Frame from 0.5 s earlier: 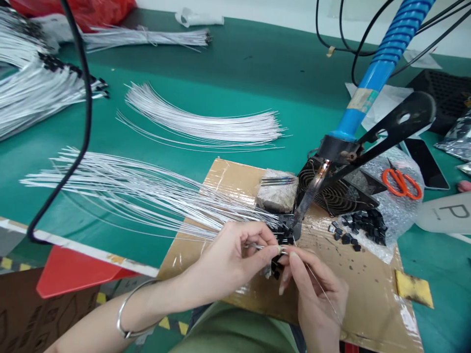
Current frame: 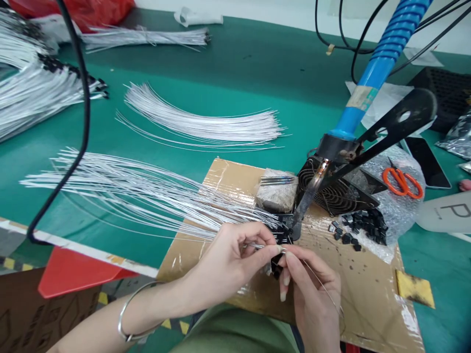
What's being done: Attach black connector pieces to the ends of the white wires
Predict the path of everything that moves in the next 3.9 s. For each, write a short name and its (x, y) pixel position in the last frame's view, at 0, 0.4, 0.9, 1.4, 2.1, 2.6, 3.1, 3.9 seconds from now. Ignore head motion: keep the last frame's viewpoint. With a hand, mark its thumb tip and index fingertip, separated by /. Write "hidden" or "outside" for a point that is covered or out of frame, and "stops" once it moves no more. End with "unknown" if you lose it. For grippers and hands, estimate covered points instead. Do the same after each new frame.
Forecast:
thin solder wire: (325, 290) (326, 289) (324, 280) (328, 287) (327, 289) (328, 290) (327, 291) (331, 278)
left hand: (284, 246)/(276, 256) (283, 250)/(275, 263) (283, 258)/(268, 267) (283, 250)/(273, 261) (283, 245)/(276, 258) (284, 245)/(275, 255) (280, 244)/(276, 259) (282, 247)/(277, 262)
right hand: (289, 254)/(284, 249) (288, 257)/(283, 256) (289, 257)/(282, 263) (291, 254)/(283, 254) (297, 251)/(287, 246) (306, 248)/(288, 244) (291, 254)/(285, 251) (293, 253)/(286, 259)

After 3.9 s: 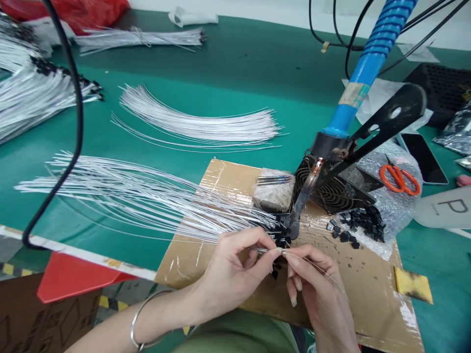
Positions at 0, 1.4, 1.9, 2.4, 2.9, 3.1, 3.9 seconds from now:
pair of white wires: (196, 223) (198, 226) (198, 226) (200, 233) (199, 232) (197, 232) (201, 231)
small black connector: hidden hidden hidden hidden (351, 248) (353, 252) (291, 251)
thin solder wire: (328, 277) (330, 288) (330, 287) (406, 313) (401, 316) (401, 316) (337, 287)
left hand: (279, 247)/(274, 262) (287, 245)/(278, 256) (286, 245)/(279, 257) (282, 243)/(281, 249) (279, 244)/(277, 251) (280, 243)/(276, 251) (288, 250)/(281, 258)
right hand: (290, 252)/(284, 258) (294, 249)/(286, 253) (291, 250)/(284, 253) (358, 243)/(364, 245) (349, 248)/(354, 252) (352, 253)/(354, 256) (294, 249)/(289, 248)

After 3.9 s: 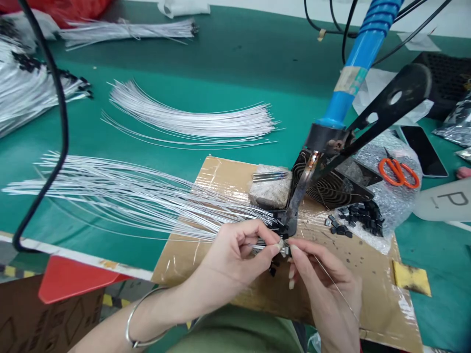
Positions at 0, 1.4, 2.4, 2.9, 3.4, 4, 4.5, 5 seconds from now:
pair of white wires: (194, 230) (195, 226) (198, 220) stops
small black connector: (288, 249) (286, 235) (287, 225) stops
thin solder wire: (335, 284) (325, 286) (331, 276) stops
left hand: (284, 248)/(278, 256) (282, 231)/(278, 239) (283, 219)/(280, 227) stops
right hand: (291, 246)/(286, 245) (306, 249)/(305, 268) (302, 238)/(303, 255) (303, 235)/(303, 255) (301, 235)/(303, 255) (298, 238)/(302, 253) stops

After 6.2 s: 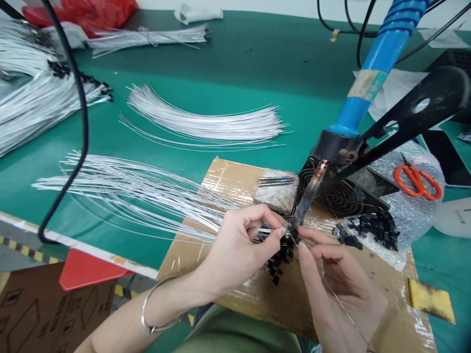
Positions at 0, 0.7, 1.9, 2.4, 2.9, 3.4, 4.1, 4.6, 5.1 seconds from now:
pair of white wires: (194, 144) (194, 144) (194, 144) (194, 144) (194, 144) (194, 144) (187, 147) (176, 156) (113, 194)
small black connector: (292, 234) (292, 235) (292, 236) (291, 236) (291, 236) (282, 235) hidden hidden hidden
thin solder wire: (333, 294) (332, 294) (332, 295) (331, 295) (331, 295) (394, 307) (412, 273) (411, 279) hidden
left hand: (286, 229)/(284, 237) (286, 230)/(284, 238) (286, 232)/(283, 240) (286, 233)/(283, 240) (286, 233)/(283, 241) (269, 232)/(271, 241) (248, 150)/(250, 151) (237, 142)/(245, 144) (223, 237)/(218, 252)
right hand: (300, 247)/(302, 262) (301, 249)/(302, 261) (299, 245)/(300, 257) (301, 245)/(300, 255) (297, 246)/(299, 254) (378, 252)/(369, 257) (449, 280)/(402, 264) (429, 271)/(395, 264) (334, 295)/(327, 261)

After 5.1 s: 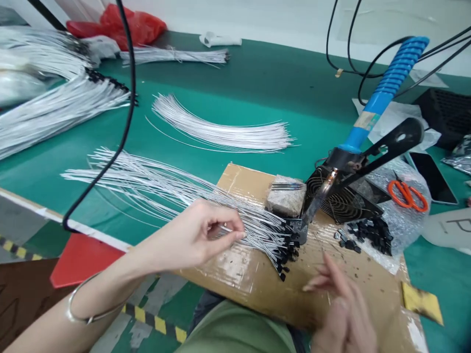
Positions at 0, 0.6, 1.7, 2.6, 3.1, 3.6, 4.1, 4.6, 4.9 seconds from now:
pair of white wires: (166, 183) (202, 212) (218, 213) (226, 213) (227, 214) (228, 215) stops
left hand: (243, 230)/(237, 244) (259, 251)/(252, 265) (291, 256)/(279, 260) (292, 252)/(282, 261) (291, 254)/(283, 265) (292, 255)/(284, 267) (287, 251)/(283, 265) stops
right hand: (337, 288)/(330, 260) (314, 280)/(294, 267) (360, 267)/(328, 276) (297, 261)/(293, 255) (299, 260)/(292, 259) (301, 260)/(293, 262) (304, 257)/(293, 257) stops

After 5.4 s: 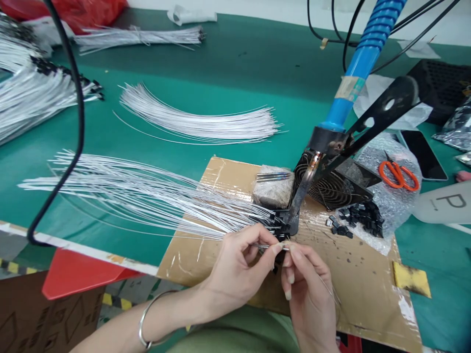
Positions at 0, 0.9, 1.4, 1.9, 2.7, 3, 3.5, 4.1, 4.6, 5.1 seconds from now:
small black connector: hidden hidden hidden hidden hidden hidden (352, 235) (290, 247) (286, 248) (290, 241)
thin solder wire: (325, 284) (323, 283) (324, 278) (324, 276) (326, 291) (397, 297) (392, 290) (334, 282) (330, 282) (317, 264)
left hand: (278, 244)/(273, 257) (280, 242)/(279, 256) (277, 247)/(276, 262) (275, 246)/(274, 262) (279, 243)/(276, 251) (278, 240)/(277, 242) (279, 242)/(279, 247) (283, 246)/(278, 254) (283, 246)/(278, 254) (284, 238)/(279, 245)
right hand: (294, 250)/(286, 253) (290, 253)/(286, 249) (291, 254)/(285, 258) (291, 253)/(284, 258) (300, 251)/(286, 248) (351, 239)/(355, 235) (354, 238)/(354, 240) (295, 242)/(292, 243) (290, 243)/(286, 245) (319, 246)/(307, 233)

